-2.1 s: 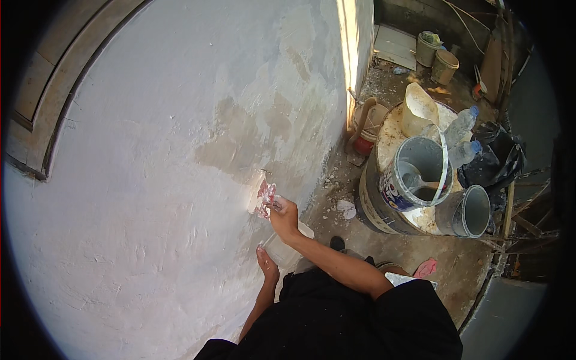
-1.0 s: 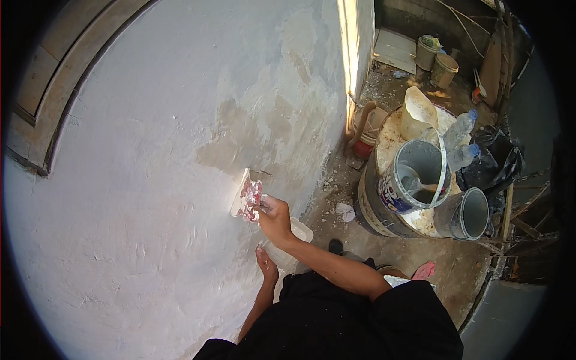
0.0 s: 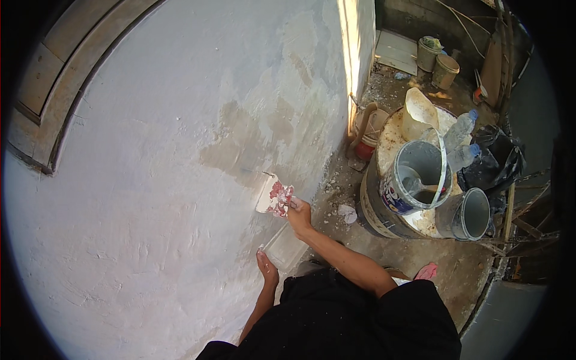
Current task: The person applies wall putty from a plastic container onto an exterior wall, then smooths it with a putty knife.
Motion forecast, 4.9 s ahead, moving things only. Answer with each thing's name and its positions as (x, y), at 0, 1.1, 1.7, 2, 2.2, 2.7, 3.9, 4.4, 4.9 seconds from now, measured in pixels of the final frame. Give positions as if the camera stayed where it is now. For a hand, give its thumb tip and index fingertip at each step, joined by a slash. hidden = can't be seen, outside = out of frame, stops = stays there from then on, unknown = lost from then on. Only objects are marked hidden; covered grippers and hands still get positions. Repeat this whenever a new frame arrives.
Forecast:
red putty knife: (279, 197) (301, 195) (280, 187) (295, 185) (308, 178) (290, 180) (303, 175) (289, 174) (295, 174)
right hand: (280, 204)/(278, 198) (302, 200)/(301, 195) (281, 190)/(280, 187) (300, 191)/(298, 187) (308, 186)/(306, 181) (291, 184)/(288, 179) (304, 180)/(302, 175) (292, 178)/(287, 174) (302, 179)/(298, 175)

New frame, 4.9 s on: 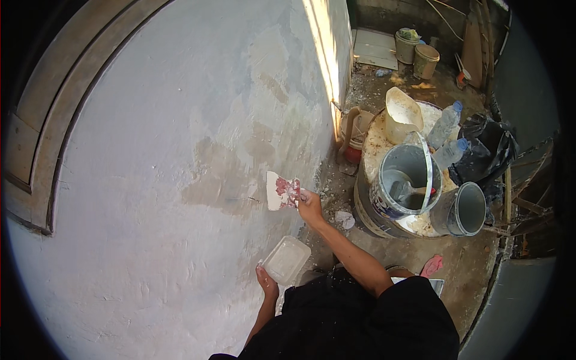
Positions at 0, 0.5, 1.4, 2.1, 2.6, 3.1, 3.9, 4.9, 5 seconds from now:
red putty knife: (285, 192) (288, 186) (274, 179) (283, 182) (271, 174) (308, 182) (306, 183) (311, 189) (299, 192)
white rectangular plastic putty container: (286, 260) (284, 264) (286, 259) (286, 260) (286, 258) (285, 263) (283, 259) (281, 261) (276, 268)
left hand: (261, 268)/(265, 263) (259, 273)/(263, 267) (260, 267)/(265, 261) (259, 269)/(264, 264) (261, 266)/(265, 261) (258, 272)/(263, 266) (256, 268)/(261, 262) (256, 273)/(261, 267) (254, 277)/(259, 271)
right hand: (293, 196)/(288, 193) (288, 190)/(285, 187) (284, 185)/(279, 181) (283, 186)/(279, 182) (279, 179)/(273, 174) (309, 186)/(308, 182) (308, 189)/(307, 186) (312, 197)/(310, 192) (306, 196)/(304, 191)

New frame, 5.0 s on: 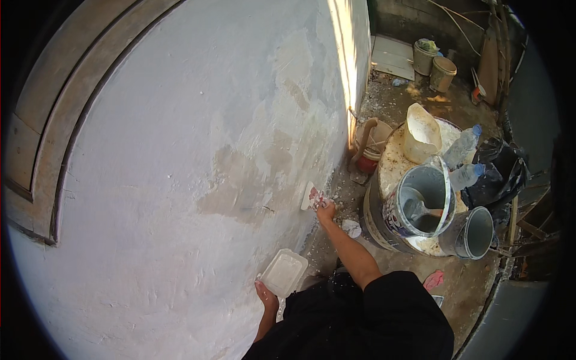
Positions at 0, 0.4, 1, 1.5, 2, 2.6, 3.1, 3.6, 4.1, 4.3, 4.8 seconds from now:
red putty knife: (314, 199) (306, 200) (293, 213) (346, 260) (336, 326) outside outside outside outside outside outside
white rectangular plastic putty container: (284, 273) (288, 272) (299, 262) (308, 268) (312, 307) (327, 334) outside outside outside outside outside
left hand: (260, 280)/(265, 274) (263, 279)/(270, 275) (273, 268)/(280, 266) (280, 273)/(288, 265) (282, 310)/(287, 300) (296, 335)/(299, 323) outside/(339, 353) outside outside outside outside
right hand: (321, 203)/(319, 199) (310, 205)/(307, 200) (301, 222)/(299, 218) (352, 264)/(350, 258) (342, 335)/(341, 330) outside outside outside outside outside outside

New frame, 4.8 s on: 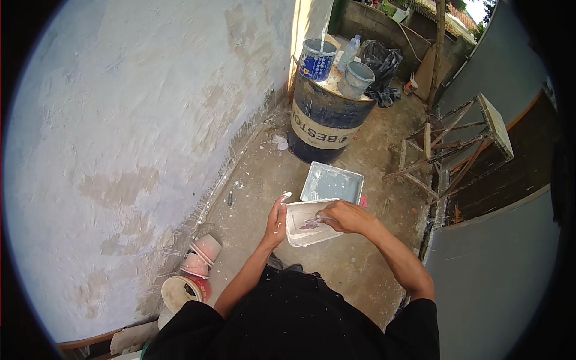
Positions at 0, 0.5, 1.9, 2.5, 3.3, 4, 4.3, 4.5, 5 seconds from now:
red putty knife: (312, 222) (288, 212) (222, 156) (137, 145) (106, 115) (125, 132) (115, 120) (130, 113) (134, 125)
white rectangular plastic putty container: (314, 222) (288, 210) (219, 189) (184, 203) (166, 215) (166, 217) (169, 216) (170, 216) (164, 217)
left hand: (283, 206)/(287, 198) (261, 195)/(263, 185) (195, 200)/(198, 196) (163, 214)/(168, 209) (146, 229)/(151, 222) (146, 230)/(151, 223) (148, 228)/(153, 221) (149, 229)/(154, 221) (143, 231)/(150, 223)
right hand: (324, 221)/(323, 219) (300, 208)/(299, 207) (233, 162)/(227, 153) (138, 149)/(140, 141) (110, 112)/(109, 110) (128, 132)/(127, 127) (121, 122)/(120, 116) (136, 115)/(136, 109) (135, 121)/(135, 119)

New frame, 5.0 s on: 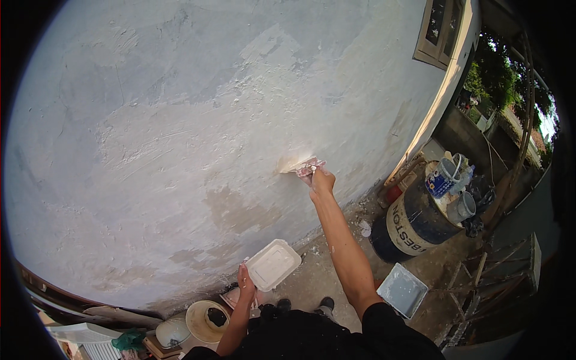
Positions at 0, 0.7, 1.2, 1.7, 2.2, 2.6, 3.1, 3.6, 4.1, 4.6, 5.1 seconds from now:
red putty knife: (305, 166) (320, 173) (311, 162) (311, 151) (298, 184) (286, 166) (319, 171) (277, 164) (292, 193) (300, 125) (339, 240)
white rectangular plastic putty container: (273, 265) (270, 264) (269, 264) (267, 263) (266, 264) (263, 265) (268, 265) (263, 268) (268, 270) (266, 271) (297, 270)
left hand: (241, 266)/(250, 260) (239, 266)/(247, 260) (239, 267)/(246, 261) (236, 266)/(244, 260) (236, 266)/(245, 260) (233, 268)/(242, 262) (238, 268)/(247, 263) (231, 270)/(242, 265) (237, 270)/(247, 265) (237, 272)/(245, 266) (267, 265)/(277, 261)
right hand: (310, 165)/(309, 161) (326, 174)/(323, 168) (316, 161)/(313, 158) (317, 148)/(314, 146) (304, 186)/(303, 179) (288, 166)/(286, 159) (323, 177)/(319, 169) (273, 163)/(270, 162) (296, 195)/(294, 190) (309, 125)/(304, 121) (350, 246)/(345, 238)

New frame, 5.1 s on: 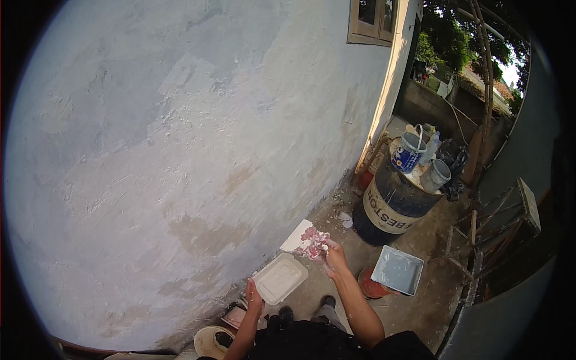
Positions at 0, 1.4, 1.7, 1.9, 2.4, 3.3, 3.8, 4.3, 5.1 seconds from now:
red putty knife: (309, 241) (461, 313) (474, 299) (482, 286) (484, 243) (461, 163) (434, 147) (423, 148) (421, 151)
white rectangular plastic putty container: (280, 278) (445, 302) (465, 288) (474, 276) (474, 236) (450, 166) (426, 157) stops
left hand: (249, 280)/(259, 274) (440, 288)/(440, 289) (460, 275)/(459, 276) (468, 264)/(467, 265) (467, 229)/(466, 229) (446, 168)/(443, 168) (431, 165)/(427, 166) (431, 164)/(427, 169) (449, 169)/(449, 174)
right hand: (321, 245)/(314, 238) (466, 317)/(466, 312) (479, 301)/(478, 297) (487, 286)/(486, 284) (488, 242)/(486, 241) (463, 162)/(461, 162) (435, 145)/(432, 146) (422, 144)/(421, 147) (414, 138)/(412, 139)

